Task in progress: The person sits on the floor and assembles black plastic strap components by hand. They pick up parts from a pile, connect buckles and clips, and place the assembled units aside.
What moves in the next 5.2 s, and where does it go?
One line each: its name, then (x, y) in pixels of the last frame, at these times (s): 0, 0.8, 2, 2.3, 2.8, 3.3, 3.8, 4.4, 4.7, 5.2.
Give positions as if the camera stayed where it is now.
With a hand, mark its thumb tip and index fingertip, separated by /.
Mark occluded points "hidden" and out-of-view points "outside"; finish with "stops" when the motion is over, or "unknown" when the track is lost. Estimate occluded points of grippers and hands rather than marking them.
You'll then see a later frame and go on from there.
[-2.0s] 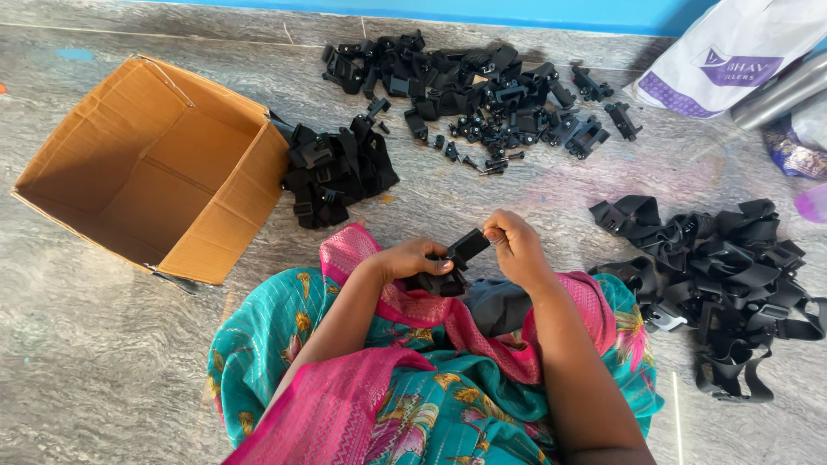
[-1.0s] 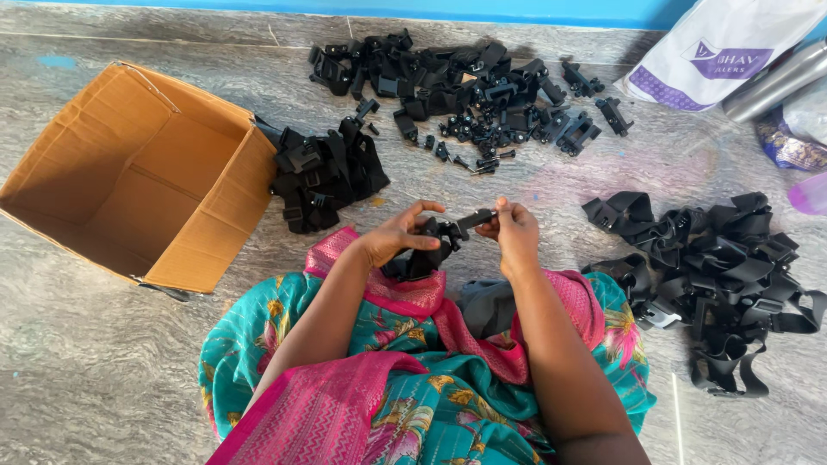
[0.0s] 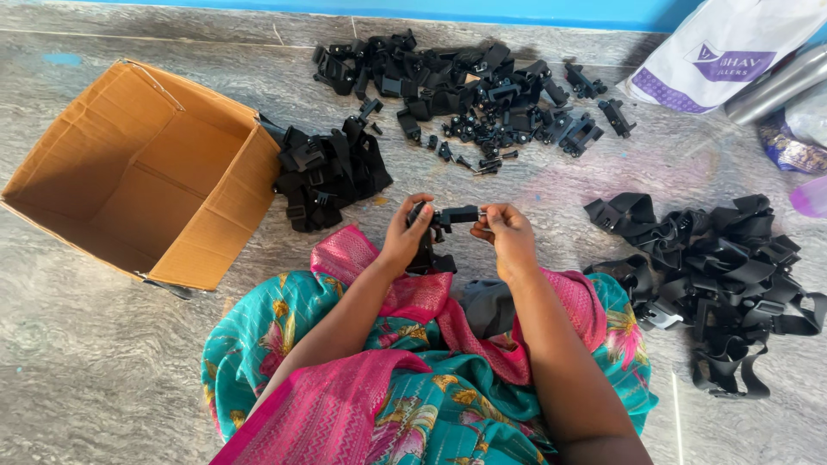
left hand: (431, 208)/(433, 202) (416, 200)/(431, 208) stops
right hand: (492, 208)/(483, 211) (483, 219)/(482, 210) (486, 214)/(484, 211) (480, 215)/(479, 217) (477, 215)/(476, 220) (477, 211)/(474, 223) (481, 221)/(480, 210) (486, 214)/(485, 211) (475, 217)/(476, 220) (478, 211)/(476, 223)

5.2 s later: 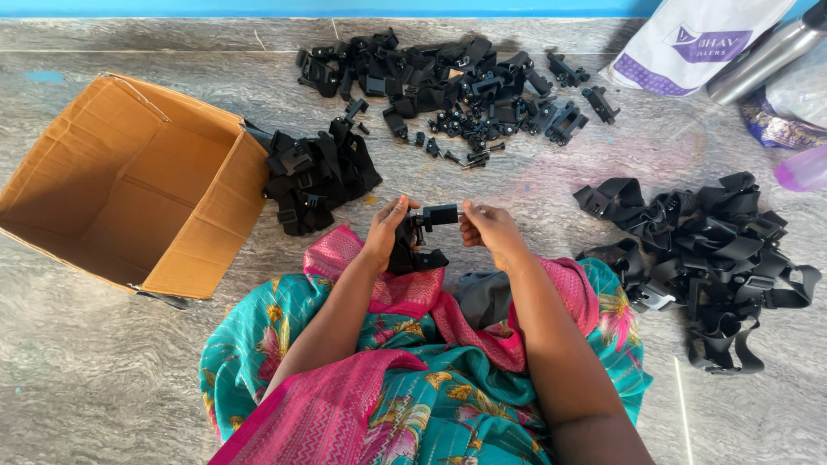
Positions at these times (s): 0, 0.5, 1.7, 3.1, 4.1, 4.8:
right hand: (465, 205)/(464, 219) (470, 208)/(471, 206) (466, 214)/(469, 203) (468, 210)/(470, 196) (466, 203)/(465, 216) (470, 207)/(472, 202)

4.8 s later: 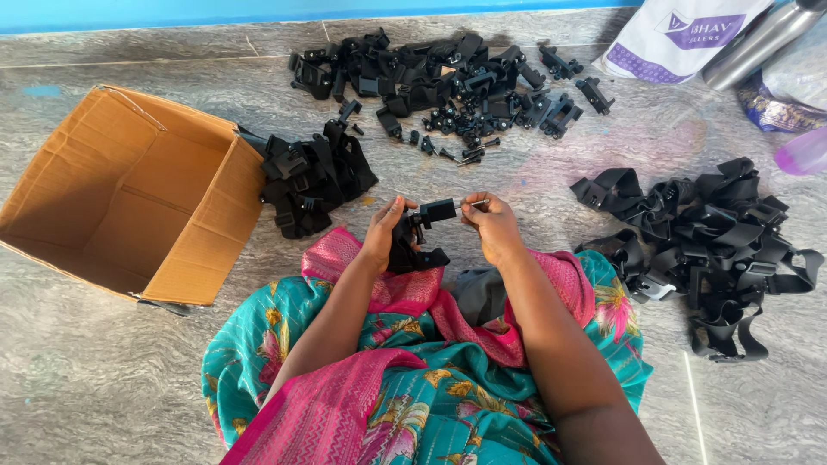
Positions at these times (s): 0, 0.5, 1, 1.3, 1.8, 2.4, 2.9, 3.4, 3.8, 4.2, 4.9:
black strap mount with phone clamp: (416, 230) (417, 230) (415, 229) (409, 230) (403, 230) (403, 232) (402, 234) (400, 234) (405, 226) (409, 245) (409, 247)
thin metal hex key: (470, 204) (474, 206) (469, 207) (460, 223) (456, 225) (453, 223) hidden hidden hidden hidden hidden
left hand: (398, 198)/(415, 207) (401, 198)/(416, 208) (396, 198)/(411, 205) (408, 207)/(404, 197) (404, 200)/(405, 200) (405, 202)/(407, 202) (408, 206)/(408, 207) (404, 204)/(405, 206) (412, 224)/(401, 190) (410, 224)/(406, 218) (370, 207)/(392, 196)
right hand: (466, 204)/(469, 199) (464, 204)/(467, 205) (465, 199)/(463, 207) (458, 224)/(453, 228) (451, 230)/(461, 220) (453, 223)/(457, 219) (448, 234)/(447, 230) (442, 238)/(445, 220) (438, 227)/(444, 224) (437, 229)/(443, 220) (443, 225)/(443, 213)

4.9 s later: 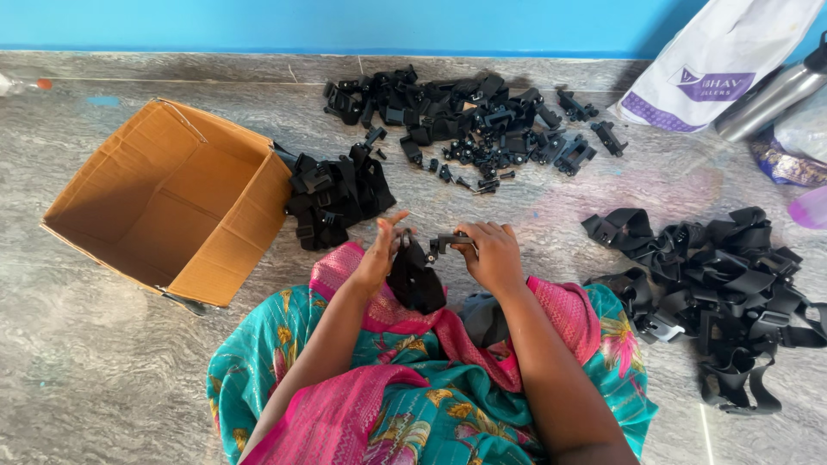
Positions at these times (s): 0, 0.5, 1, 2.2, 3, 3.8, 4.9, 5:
black strap mount with phone clamp: (423, 265) (427, 260) (428, 249) (423, 274) (433, 258) stops
left hand: (388, 225)/(409, 216) (430, 267)/(411, 248) (436, 262)/(412, 251) (414, 251)/(401, 244) (440, 262)/(411, 241) (444, 271)/(416, 246) stops
right hand: (456, 246)/(457, 234) (457, 242)/(457, 211) (442, 250)/(448, 254) (441, 267)/(434, 256) (441, 260)/(449, 248) (447, 245)/(448, 255) (450, 248)/(452, 251) (453, 242)/(453, 256)

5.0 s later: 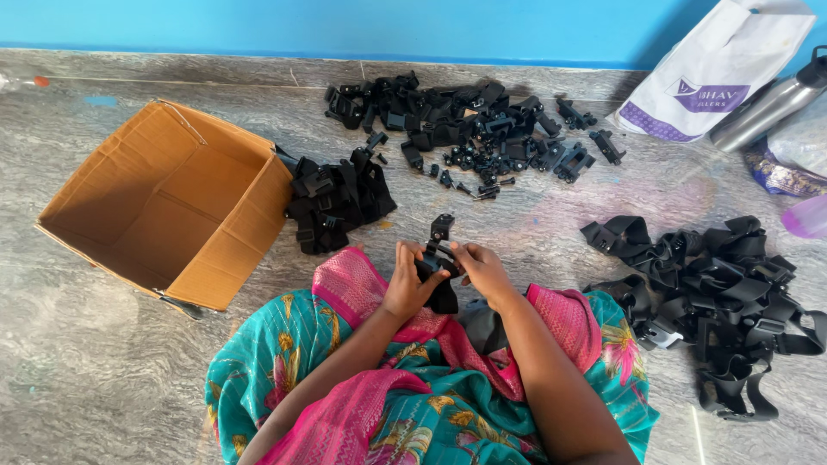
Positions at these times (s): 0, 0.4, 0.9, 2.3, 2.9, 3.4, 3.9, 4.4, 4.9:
right hand: (454, 247)/(454, 261) (449, 253)/(458, 251) (450, 260)/(458, 245) (453, 262)/(448, 259) (450, 268)/(446, 259) (449, 271)/(447, 263) (447, 264)/(451, 255) stops

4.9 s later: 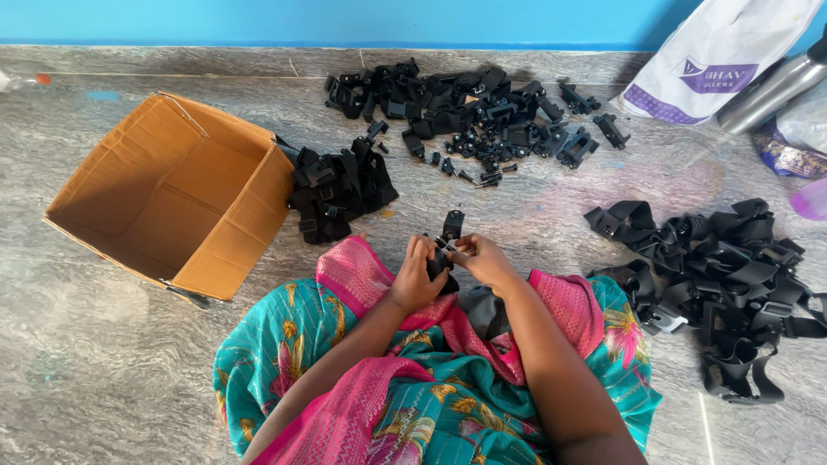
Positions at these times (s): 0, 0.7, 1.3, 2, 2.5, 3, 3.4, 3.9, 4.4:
left hand: (446, 272)/(433, 251) (448, 272)/(434, 246) (441, 255)/(444, 254) (440, 256)/(439, 250) (437, 256)/(437, 253) stops
right hand: (449, 256)/(456, 249) (453, 255)/(450, 252) (459, 252)/(457, 248) (457, 244)/(466, 256) (457, 247)/(465, 255) (458, 243)/(464, 257) (463, 239)/(466, 246) (464, 239)/(465, 251) (474, 240)/(470, 234)

